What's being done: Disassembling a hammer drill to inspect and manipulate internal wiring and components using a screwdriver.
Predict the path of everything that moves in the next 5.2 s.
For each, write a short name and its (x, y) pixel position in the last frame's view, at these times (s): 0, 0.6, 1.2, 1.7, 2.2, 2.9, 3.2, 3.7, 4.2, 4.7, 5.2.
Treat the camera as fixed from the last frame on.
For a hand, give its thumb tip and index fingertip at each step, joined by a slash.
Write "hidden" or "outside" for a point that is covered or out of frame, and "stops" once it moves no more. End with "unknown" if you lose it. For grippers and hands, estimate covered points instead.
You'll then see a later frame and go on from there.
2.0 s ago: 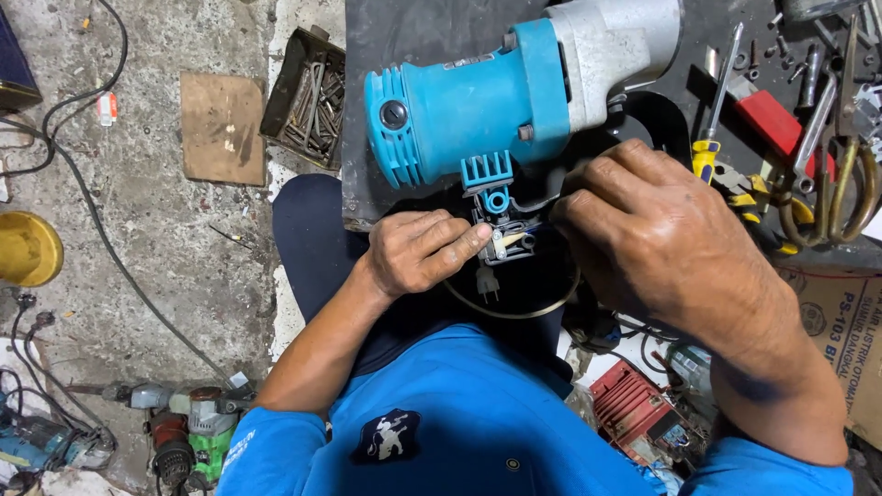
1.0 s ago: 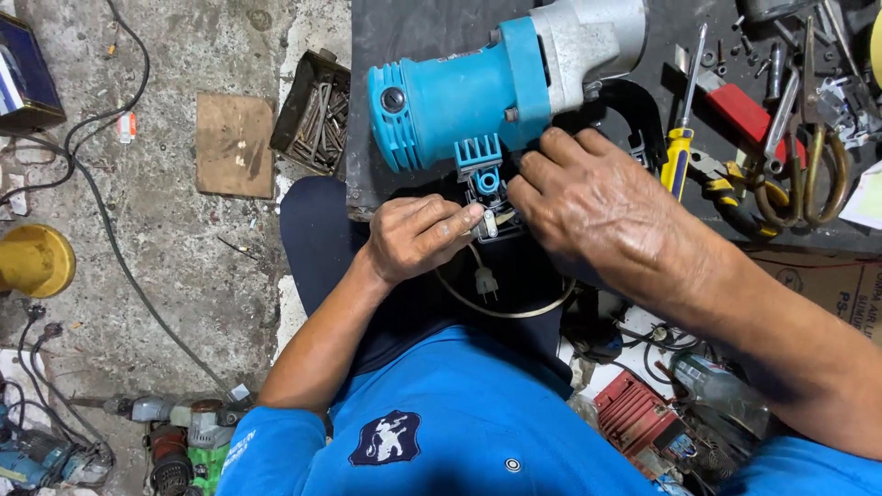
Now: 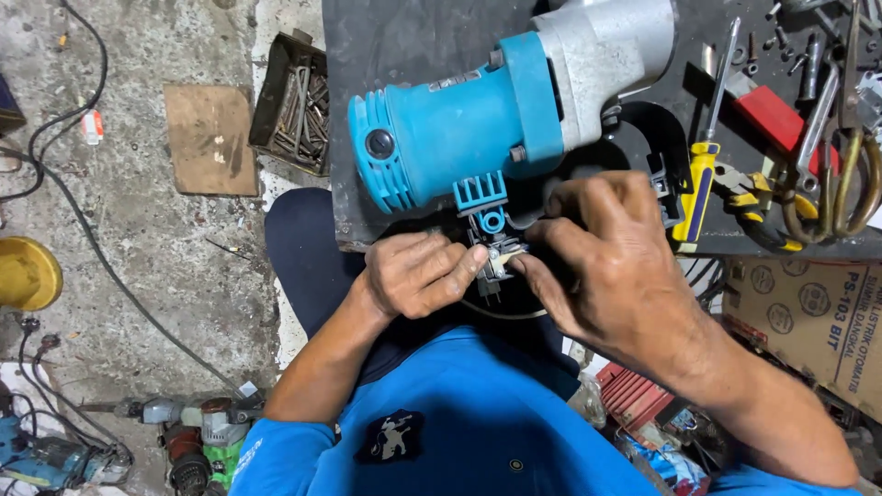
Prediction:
white power cord with plug: (507, 316) (501, 292) (501, 290) (504, 325) (512, 364) (531, 372) (526, 376) (513, 380) stops
left hand: (475, 249)/(481, 250) (479, 248)/(483, 248) (479, 249)/(483, 249) (479, 249)/(486, 248) (476, 245)/(481, 249) (476, 246)/(483, 241) (474, 247)/(482, 242) (479, 252)/(481, 249) (478, 252)/(483, 246) (475, 257)/(497, 241) (472, 256)/(498, 242)
right hand: (521, 258)/(533, 234) (520, 255)/(531, 240) (533, 252)/(535, 219) (518, 252)/(537, 249) (530, 255)/(540, 250) (546, 257)/(532, 252) (519, 285)/(544, 283) (514, 272)/(534, 269) (519, 276)/(532, 266) (515, 273)/(545, 270) (519, 269)/(540, 260)

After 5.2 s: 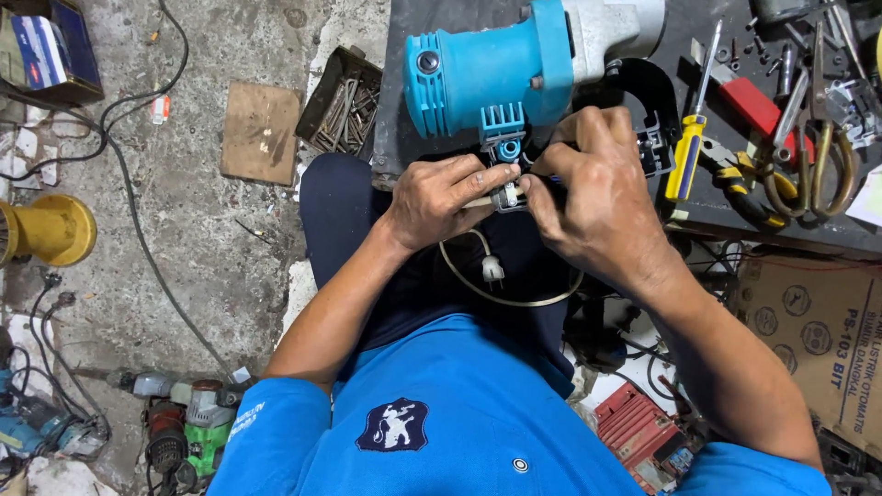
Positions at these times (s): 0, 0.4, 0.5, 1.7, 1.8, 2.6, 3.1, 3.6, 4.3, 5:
left hand: (488, 197)/(512, 167) (485, 204)/(510, 166) (496, 210)/(511, 167) (520, 216)/(511, 176) (519, 218)/(510, 177) (515, 215)/(494, 179) (512, 214)/(502, 179) (510, 211)/(501, 176) (503, 208)/(492, 183) (499, 205)/(490, 178)
right hand: (529, 181)/(546, 178) (524, 182)/(538, 183) (524, 183)/(538, 184) (539, 194)/(535, 185) (540, 194)/(535, 185) (541, 194)/(528, 185) (538, 195)/(526, 183) (524, 211)/(523, 174) (532, 213)/(528, 180) (532, 215)/(530, 178)

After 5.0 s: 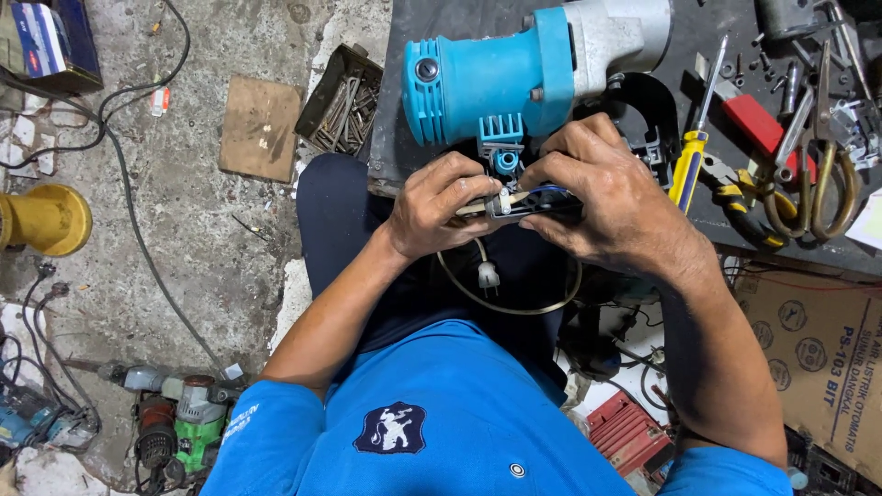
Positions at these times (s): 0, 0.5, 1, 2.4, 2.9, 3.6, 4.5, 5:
white power cord with plug: (507, 310) (509, 309) (506, 310) (505, 309) (514, 305) (533, 296) (554, 299) (567, 301)
left hand: (502, 211)/(495, 184) (502, 208)/(495, 183) (503, 205)/(496, 181) (499, 207)/(476, 188) (505, 217)/(484, 186) (512, 224)/(485, 193) (515, 219)/(488, 193) (522, 216)/(493, 190)
right hand: (535, 223)/(534, 186) (534, 221)/(526, 188) (543, 224)/(535, 193) (545, 216)/(534, 173) (638, 217)/(673, 198) (612, 229)/(640, 204) (612, 234)/(625, 209) (613, 232)/(623, 198)

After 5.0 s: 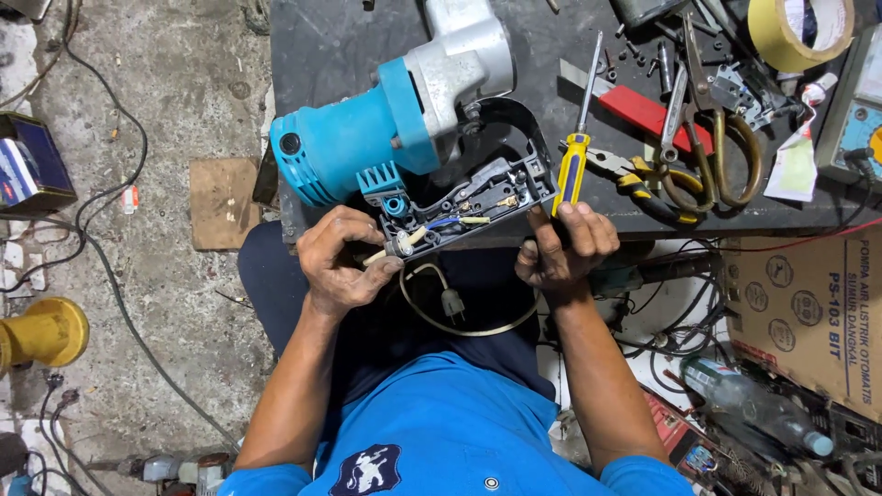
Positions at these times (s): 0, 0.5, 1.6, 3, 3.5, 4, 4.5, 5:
teal hammer drill with open handle: (400, 135) (400, 134) (392, 152) (399, 140) (397, 136) (398, 136) (396, 137) (386, 138)
white power cord with plug: (469, 333) (481, 331) (441, 347) (433, 401) (433, 417) (411, 406) (409, 322) (394, 284)
yellow-handled screwdriver: (577, 139) (577, 139) (566, 150) (545, 144) (516, 141) stops
left hand: (400, 263)/(379, 241) (400, 260)/(380, 239) (357, 234)/(376, 245) (407, 264)/(369, 242) (402, 260)/(364, 241) (400, 259)/(366, 241) (396, 267)/(365, 246) (355, 238)/(375, 222)
right hand: (524, 247)/(528, 210) (524, 246)/(527, 208) (520, 253)/(526, 213) (524, 198)/(558, 173) (518, 197)/(561, 158) (517, 205)/(548, 158) (501, 215)/(548, 161) (531, 228)/(537, 155)

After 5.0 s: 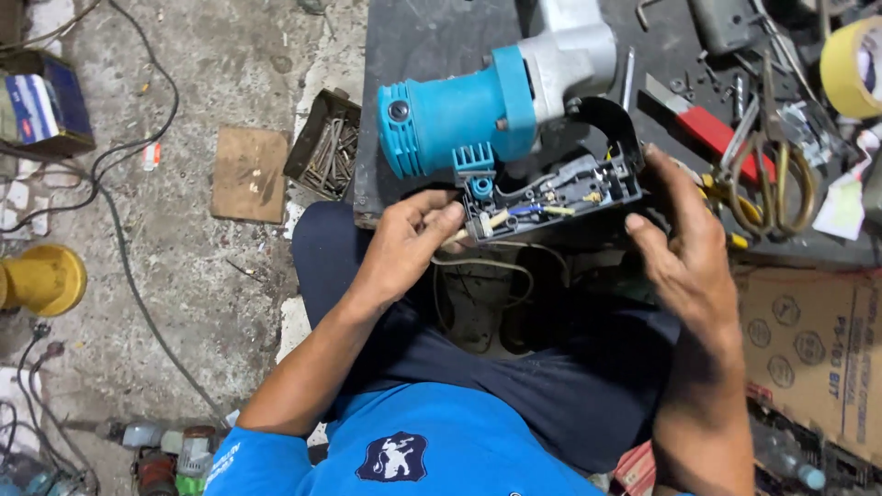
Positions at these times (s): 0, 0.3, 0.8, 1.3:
white power cord with plug: (489, 263) (498, 254) (515, 242) (513, 241)
left hand: (455, 213)/(463, 203) (469, 213)/(483, 201) (466, 211)/(476, 194) (463, 213)/(447, 191)
right hand: (634, 224)/(653, 154) (600, 226)/(652, 155) (621, 213)/(634, 146) (568, 225)/(574, 211)

